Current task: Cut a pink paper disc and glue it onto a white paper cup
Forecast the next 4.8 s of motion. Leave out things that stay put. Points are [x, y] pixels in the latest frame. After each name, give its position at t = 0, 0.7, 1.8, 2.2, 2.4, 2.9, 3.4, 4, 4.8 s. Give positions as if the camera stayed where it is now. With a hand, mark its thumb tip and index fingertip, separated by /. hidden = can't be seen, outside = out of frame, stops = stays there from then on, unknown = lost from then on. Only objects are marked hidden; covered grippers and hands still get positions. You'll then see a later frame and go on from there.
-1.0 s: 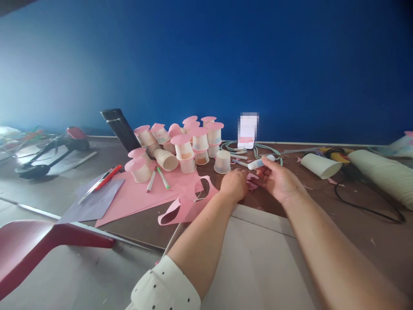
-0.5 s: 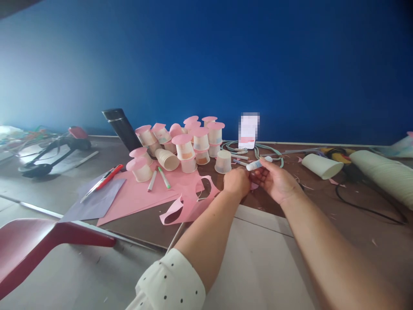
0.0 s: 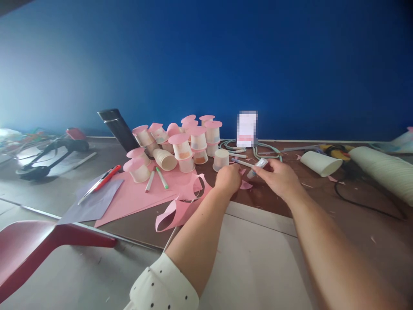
white and blue glue stick: [257, 168] [252, 175] [251, 171] [251, 169] [248, 170] [259, 165] [261, 164] [260, 166] [253, 169]
left hand: [242, 171]/[240, 173] [240, 173]/[241, 174] [240, 174]/[241, 173] [239, 174]/[240, 174] [241, 175]/[241, 173] [241, 173]/[241, 174] [241, 171]/[247, 166] [254, 179]/[245, 173] [248, 178]/[245, 175]
right hand: [254, 166]/[257, 168] [250, 179]/[250, 177] [247, 172]/[248, 171] [247, 171]/[248, 168] [245, 173]/[246, 171] [256, 160]/[261, 156] [258, 160]/[263, 159] [256, 161]/[262, 161] [254, 159]/[257, 168]

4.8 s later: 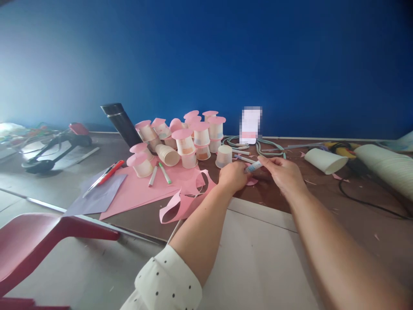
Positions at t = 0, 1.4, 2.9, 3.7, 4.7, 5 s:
right hand: [258, 156]/[261, 164] [255, 162]/[257, 165] [253, 163]/[253, 162] [257, 168]/[257, 167] stops

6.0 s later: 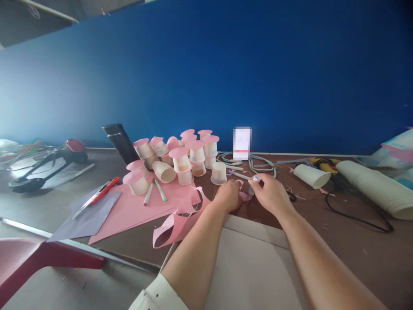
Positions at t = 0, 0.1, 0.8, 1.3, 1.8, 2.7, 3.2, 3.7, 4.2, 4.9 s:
white and blue glue stick: [254, 183] [252, 185] [253, 184] [254, 182] [254, 180] [246, 179] [249, 178] [254, 179] [255, 181] [262, 173]
left hand: [247, 197]/[242, 188] [247, 197]/[242, 188] [247, 197]/[242, 190] [247, 197]/[243, 188] [247, 191]/[241, 181] [241, 189]/[241, 184] [244, 191]/[241, 183] [248, 191]/[241, 181] [248, 192]/[241, 183] [245, 193]/[241, 184]
right hand: [251, 180]/[251, 182] [250, 182]/[249, 184] [252, 179]/[250, 181] [252, 179]/[251, 180] [252, 177]/[250, 176] [243, 176]/[242, 174] [247, 175]/[246, 172] [252, 176]/[250, 171] [252, 177]/[251, 172] [265, 163]/[266, 165]

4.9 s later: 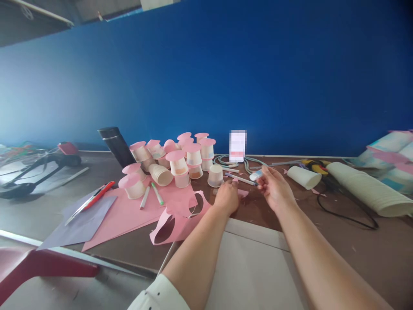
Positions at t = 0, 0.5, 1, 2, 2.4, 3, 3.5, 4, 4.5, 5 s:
white and blue glue stick: [257, 175] [249, 183] [245, 184] [245, 183] [249, 181] [250, 186] [250, 185] [258, 178] [270, 175] [266, 180]
left hand: [241, 195]/[237, 185] [248, 191]/[239, 183] [245, 190]/[242, 185] [245, 190]/[241, 186] [249, 198]/[242, 185] [246, 202]/[240, 185] [245, 201]/[241, 186] [248, 200]/[242, 185] [244, 192]/[243, 187] [239, 185]/[244, 183]
right hand: [260, 166]/[261, 167] [248, 176]/[248, 175] [247, 178]/[245, 177] [245, 175]/[244, 177] [248, 175]/[248, 179] [248, 182]/[251, 185] [247, 183]/[250, 185] [255, 175]/[260, 180] [268, 175]/[274, 177] [266, 183]/[267, 183]

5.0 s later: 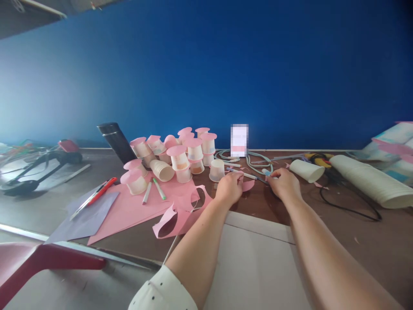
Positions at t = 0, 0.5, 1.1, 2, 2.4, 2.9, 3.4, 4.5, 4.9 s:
pink paper disc: [247, 184] [245, 178] [250, 171] [252, 158] [252, 159] [252, 159] [250, 160] [253, 159] [253, 159]
left hand: [241, 180]/[246, 177] [240, 175]/[247, 167] [251, 183]/[261, 182] [243, 163]/[241, 167] [246, 164]/[242, 168] [248, 166]/[243, 168] [250, 168]/[244, 172] [247, 166]/[245, 169] [249, 166]/[246, 168]
right hand: [268, 177]/[269, 177] [267, 164]/[269, 167] [254, 170]/[255, 174] [257, 163]/[259, 166] [254, 165]/[255, 167] stops

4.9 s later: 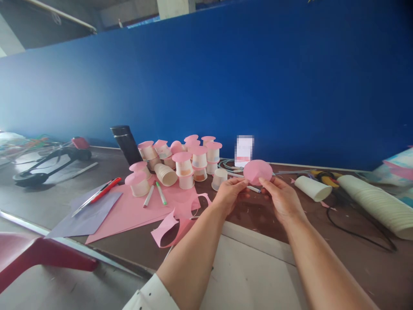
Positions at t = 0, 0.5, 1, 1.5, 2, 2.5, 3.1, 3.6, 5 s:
left hand: [252, 179]/[250, 181] [252, 179]/[250, 181] [252, 180]/[251, 182] [252, 181]/[252, 182] [257, 181]/[253, 184] [256, 181]/[249, 186] [257, 183]/[251, 188] [261, 185]/[252, 190] [250, 181]/[248, 185]
right hand: [258, 177]/[259, 182] [256, 178]/[257, 183] [256, 179]/[256, 181] [256, 179]/[257, 182] [255, 179]/[256, 184] [253, 180]/[254, 184] [253, 180]/[251, 180] [256, 178]/[254, 178] [279, 166]/[260, 172]

